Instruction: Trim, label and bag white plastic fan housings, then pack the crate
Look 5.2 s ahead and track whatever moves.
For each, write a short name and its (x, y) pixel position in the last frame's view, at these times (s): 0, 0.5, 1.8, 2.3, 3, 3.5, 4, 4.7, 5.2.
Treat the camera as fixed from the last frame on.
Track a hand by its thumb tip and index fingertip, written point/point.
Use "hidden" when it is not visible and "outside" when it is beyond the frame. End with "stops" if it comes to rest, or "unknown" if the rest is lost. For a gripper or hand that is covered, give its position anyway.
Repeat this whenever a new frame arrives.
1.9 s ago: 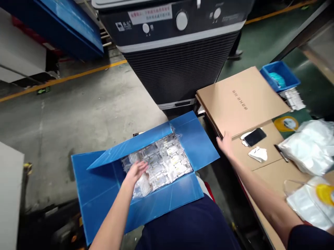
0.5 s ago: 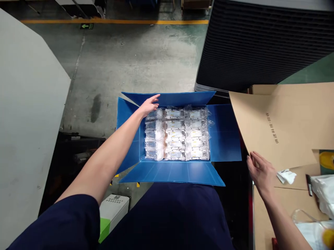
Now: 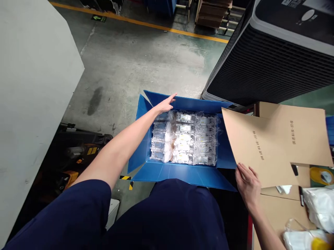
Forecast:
blue corrugated plastic box: (183, 141) (174, 142) (175, 144) (175, 144) (175, 144) (175, 144) (175, 144) (186, 131) (177, 135)
brown printed cardboard sheet: (259, 148) (213, 138) (190, 112) (190, 112) (187, 135) (189, 131) (176, 133) (167, 142) (167, 142)
blue and orange tape dispenser with yellow tape: hidden hidden outside outside (284, 132) (211, 157) (231, 143) (250, 130) (215, 126)
left hand: (171, 110)/(176, 94) (160, 106)/(167, 95) unknown
right hand: (236, 171)/(236, 167) (188, 159)/(187, 153) outside outside (292, 147)/(282, 144) (221, 167)/(218, 156) (227, 145)/(225, 145) (248, 132)/(248, 132) (211, 125)/(207, 124)

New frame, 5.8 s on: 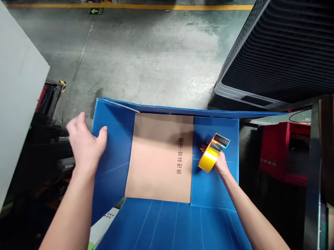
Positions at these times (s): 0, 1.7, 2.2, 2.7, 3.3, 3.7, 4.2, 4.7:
blue corrugated plastic box: (164, 170) (179, 181) (185, 155) (184, 153) (184, 158) (180, 157) (183, 156) (172, 158)
blue and orange tape dispenser with yellow tape: (213, 153) (201, 139) (203, 140) (190, 150) (202, 109) (203, 108) (185, 113) (136, 142)
right hand: (206, 152)/(206, 144) (208, 139)/(199, 133) (208, 139)/(202, 136) (190, 153)/(190, 149) (199, 112)/(201, 111) (202, 113)/(202, 111) (183, 116)/(183, 116) (140, 147)/(137, 139)

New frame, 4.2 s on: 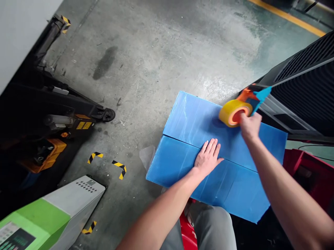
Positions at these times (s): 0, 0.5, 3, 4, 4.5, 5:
blue corrugated plastic box: (217, 154) (210, 153) (191, 153) (189, 146) (199, 150) (215, 153)
blue and orange tape dispenser with yellow tape: (243, 108) (166, 122) (145, 132) (187, 146) (243, 169) (248, 169)
left hand: (222, 159)/(219, 144) (212, 160)/(213, 147) (192, 155)/(187, 141) (161, 133)/(163, 127) (179, 150)/(175, 134) (217, 163)/(211, 141)
right hand: (238, 110)/(236, 111) (170, 129)/(167, 120) (137, 140)/(142, 131) (192, 158)/(188, 143) (253, 183)/(242, 165) (255, 180)/(248, 169)

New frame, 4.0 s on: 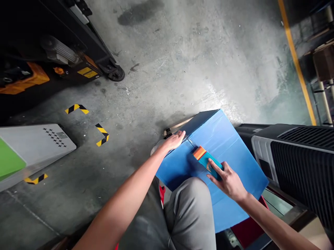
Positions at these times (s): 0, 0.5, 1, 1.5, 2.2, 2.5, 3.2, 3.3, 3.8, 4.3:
blue corrugated plastic box: (211, 163) (218, 171) (222, 175) (221, 174) (226, 174) (225, 176) (238, 183) (239, 184) (226, 173) hidden
blue and orange tape dispenser with yellow tape: (208, 162) (241, 200) (240, 199) (242, 196) (273, 231) (259, 221) (256, 223) (256, 222) (257, 223) (245, 222)
left hand: (190, 138)/(189, 132) (200, 162)/(201, 145) (220, 185)/(224, 165) (221, 187)/(227, 168) (218, 183)/(227, 164) (219, 181)/(226, 163) (243, 213)/(246, 199) (244, 215)/(248, 202) (236, 214)/(240, 205) unknown
right hand: (209, 175)/(209, 159) (243, 212)/(242, 197) (242, 210)/(240, 199) (244, 209)/(242, 193) (276, 246)/(273, 229) (263, 233)/(259, 219) (259, 233)/(256, 222) (258, 232)/(255, 221) (256, 233)/(254, 219) (250, 219)/(246, 215)

